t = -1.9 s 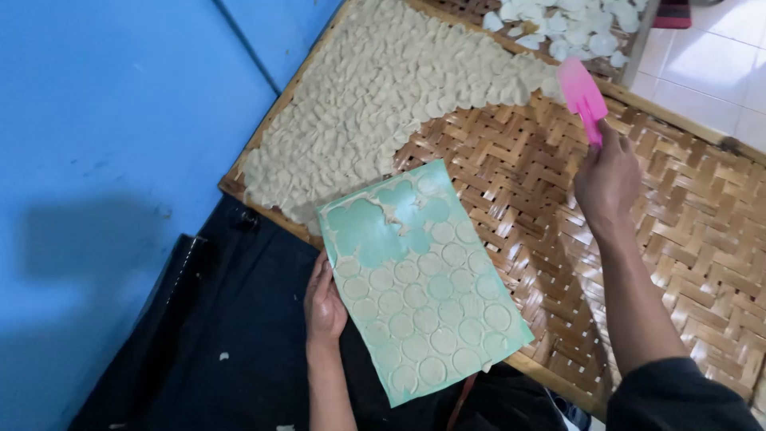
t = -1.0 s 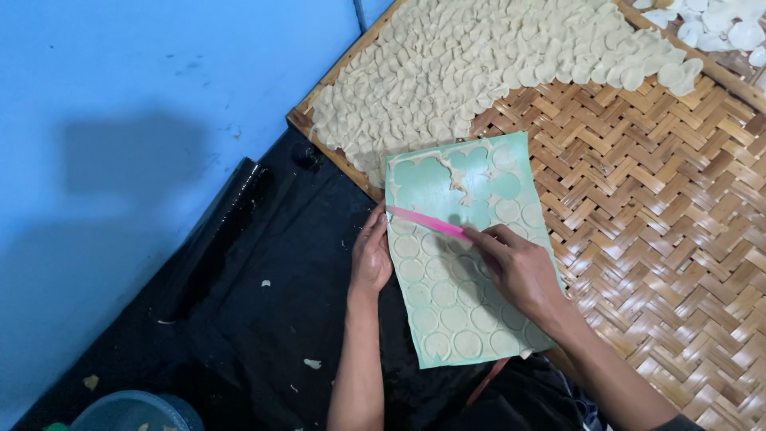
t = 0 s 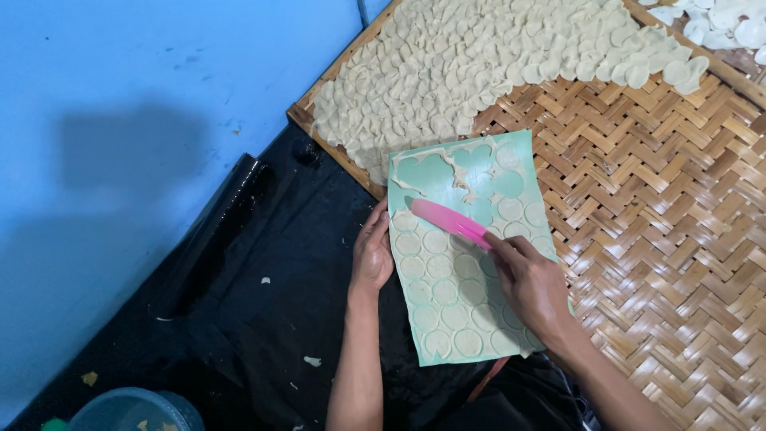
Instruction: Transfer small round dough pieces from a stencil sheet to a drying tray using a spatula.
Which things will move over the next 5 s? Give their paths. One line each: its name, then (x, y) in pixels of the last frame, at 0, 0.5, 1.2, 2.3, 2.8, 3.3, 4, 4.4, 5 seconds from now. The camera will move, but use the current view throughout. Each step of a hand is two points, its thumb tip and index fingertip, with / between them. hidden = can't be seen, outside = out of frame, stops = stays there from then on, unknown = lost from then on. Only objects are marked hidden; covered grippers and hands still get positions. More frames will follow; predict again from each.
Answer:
pink spatula: (456, 224) (455, 219) (471, 217) (673, 104) (655, 135) (548, 196) (422, 224) (412, 245) (396, 332)
green stencil sheet: (469, 250) (470, 251) (472, 250) (465, 256) (471, 254) (479, 282) (427, 275) (435, 272) (434, 262)
round dough piece: (405, 220) (405, 220) (427, 209) (675, 60) (648, 77) hidden hidden hidden hidden
left hand: (384, 215)/(393, 196) (384, 216)/(393, 196) (381, 215)/(390, 197) (372, 219)/(382, 202) (382, 222)/(393, 204) (409, 254)/(413, 235) (369, 326)/(377, 311) (360, 328)/(375, 324) (339, 322)/(369, 320)
right hand: (494, 258)/(486, 234) (494, 252)/(484, 227) (510, 248)/(503, 233) (675, 143)/(686, 130) (658, 187)/(667, 166) (564, 238)/(570, 217) (463, 258)/(451, 233) (453, 277)/(443, 253) (447, 347)/(426, 323)

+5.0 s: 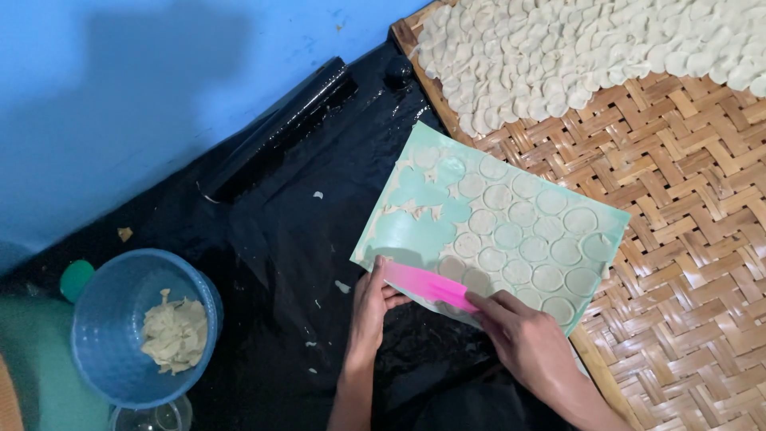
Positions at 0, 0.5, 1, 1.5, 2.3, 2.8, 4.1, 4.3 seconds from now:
pink spatula: (433, 287) (429, 282) (448, 263) (438, 267) (431, 271) stops
left hand: (377, 257)/(402, 264) (374, 260)/(398, 262) (392, 268)/(403, 268) (398, 271)/(369, 259) (391, 271)/(346, 256) (391, 272)/(345, 256) (377, 265)/(375, 305) (383, 268)/(381, 306)
right hand: (480, 321)/(467, 290) (476, 313)/(463, 290) (486, 300)/(483, 279) (498, 301)/(477, 266) (500, 291)/(460, 259) (498, 290)/(462, 259) (482, 303)/(461, 271) (477, 303)/(460, 273)

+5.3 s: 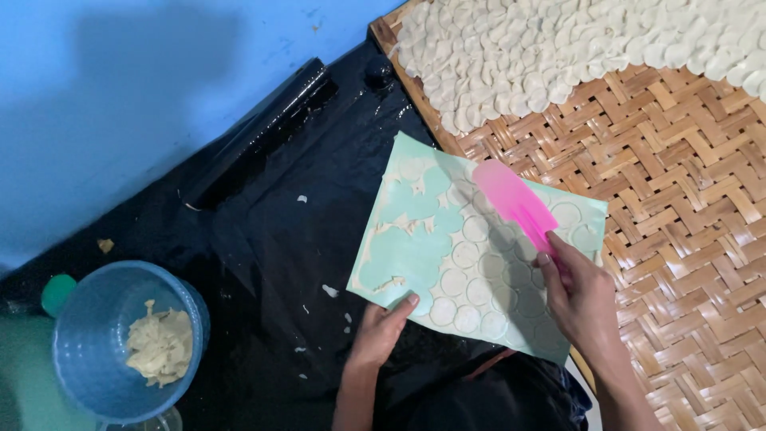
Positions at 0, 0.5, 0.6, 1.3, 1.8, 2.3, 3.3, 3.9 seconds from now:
pink spatula: (522, 210) (525, 193) (504, 195) (486, 190) (475, 186) (507, 181) (530, 140) (495, 202)
green stencil sheet: (476, 249) (471, 225) (463, 224) (466, 227) (467, 224) (454, 245) (453, 265) (454, 256)
round dough piece: (461, 193) (461, 193) (461, 193) (461, 193) (434, 182) (469, 157) (473, 136) (473, 136)
left hand: (414, 295)/(416, 285) (421, 284)/(427, 291) (416, 278)/(427, 282) (417, 277)/(428, 281) (420, 276)/(430, 281) (404, 289)/(416, 292) (395, 306)/(402, 300) (409, 306)/(421, 315)
right hand: (544, 258)/(547, 236) (542, 249)/(551, 222) (527, 247)/(533, 218) (510, 231)/(512, 209) (500, 228)/(503, 208) (536, 227)/(532, 207) (557, 182)/(561, 155) (514, 247)/(522, 223)

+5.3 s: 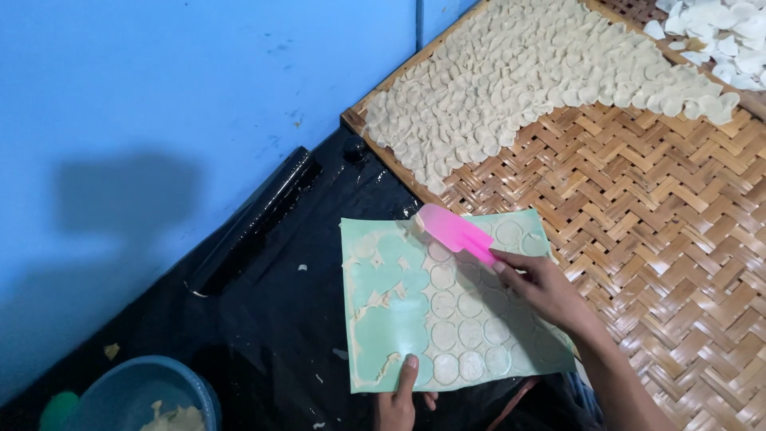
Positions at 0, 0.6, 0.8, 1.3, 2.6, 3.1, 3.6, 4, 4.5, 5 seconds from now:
pink spatula: (458, 235) (488, 183) (488, 181) (497, 216) (503, 236) (497, 186) (498, 174) (533, 222) (541, 229) (531, 234)
green stencil sheet: (450, 302) (467, 301) (466, 301) (465, 300) (460, 297) (463, 299) (464, 300) (456, 298) stops
round dough piece: (416, 224) (445, 175) (445, 177) (445, 177) hidden hidden hidden hidden hidden hidden
round dough piece: hidden (468, 229) (468, 229) hidden (461, 224) (459, 176) (452, 172) stops
right hand: (500, 271)/(490, 253) (527, 211)/(521, 196) (523, 205)/(519, 190) (535, 250)/(532, 233) (546, 272)/(536, 254) (537, 221)/(532, 204) (530, 204)/(526, 184) (566, 261)/(564, 239) (570, 270)/(571, 248) (564, 272)/(561, 257)

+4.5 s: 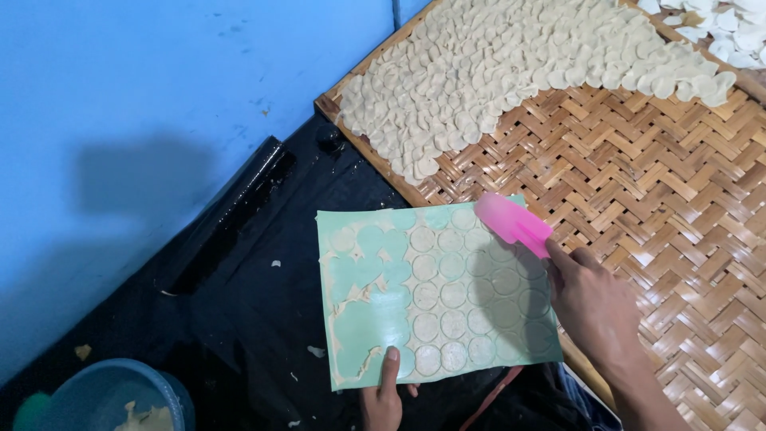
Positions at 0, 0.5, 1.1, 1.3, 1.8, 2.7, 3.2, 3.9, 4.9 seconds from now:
pink spatula: (517, 225) (509, 230) (491, 178) (482, 170) (493, 164) (480, 239) (468, 246) (471, 235) (448, 238)
round dough piece: (464, 219) (465, 220) (447, 165) (438, 162) (443, 159) (443, 159) hidden hidden hidden
round dough piece: (423, 238) (423, 238) (423, 238) (423, 238) (423, 238) (423, 238) (427, 239) (427, 228) (402, 230)
right hand: (546, 266)/(547, 244) (541, 268)/(539, 252) (526, 211)/(524, 198) (515, 198)/(514, 184) (521, 199)/(520, 176) (515, 270)/(513, 254) (511, 276)/(505, 257) (515, 267)/(505, 255) (492, 272)/(483, 263)

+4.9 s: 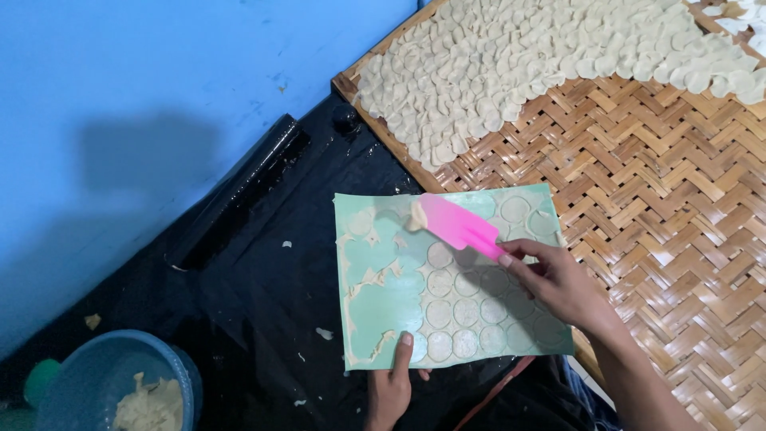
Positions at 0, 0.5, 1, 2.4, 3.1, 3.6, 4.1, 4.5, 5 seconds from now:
pink spatula: (462, 227) (462, 216) (449, 230) (479, 183) (516, 150) (521, 157) (523, 228) (536, 242) (534, 240)
round dough piece: (416, 215) (422, 204) (400, 217) (450, 154) (468, 133) (475, 145) hidden hidden hidden
right hand: (505, 264)/(496, 255) (497, 251)/(496, 236) (488, 271)/(480, 264) (499, 225)/(501, 217) (541, 187)/(546, 178) (544, 193)/(552, 179) (556, 266)/(561, 252) (569, 282)/(574, 267) (565, 279)/(571, 265)

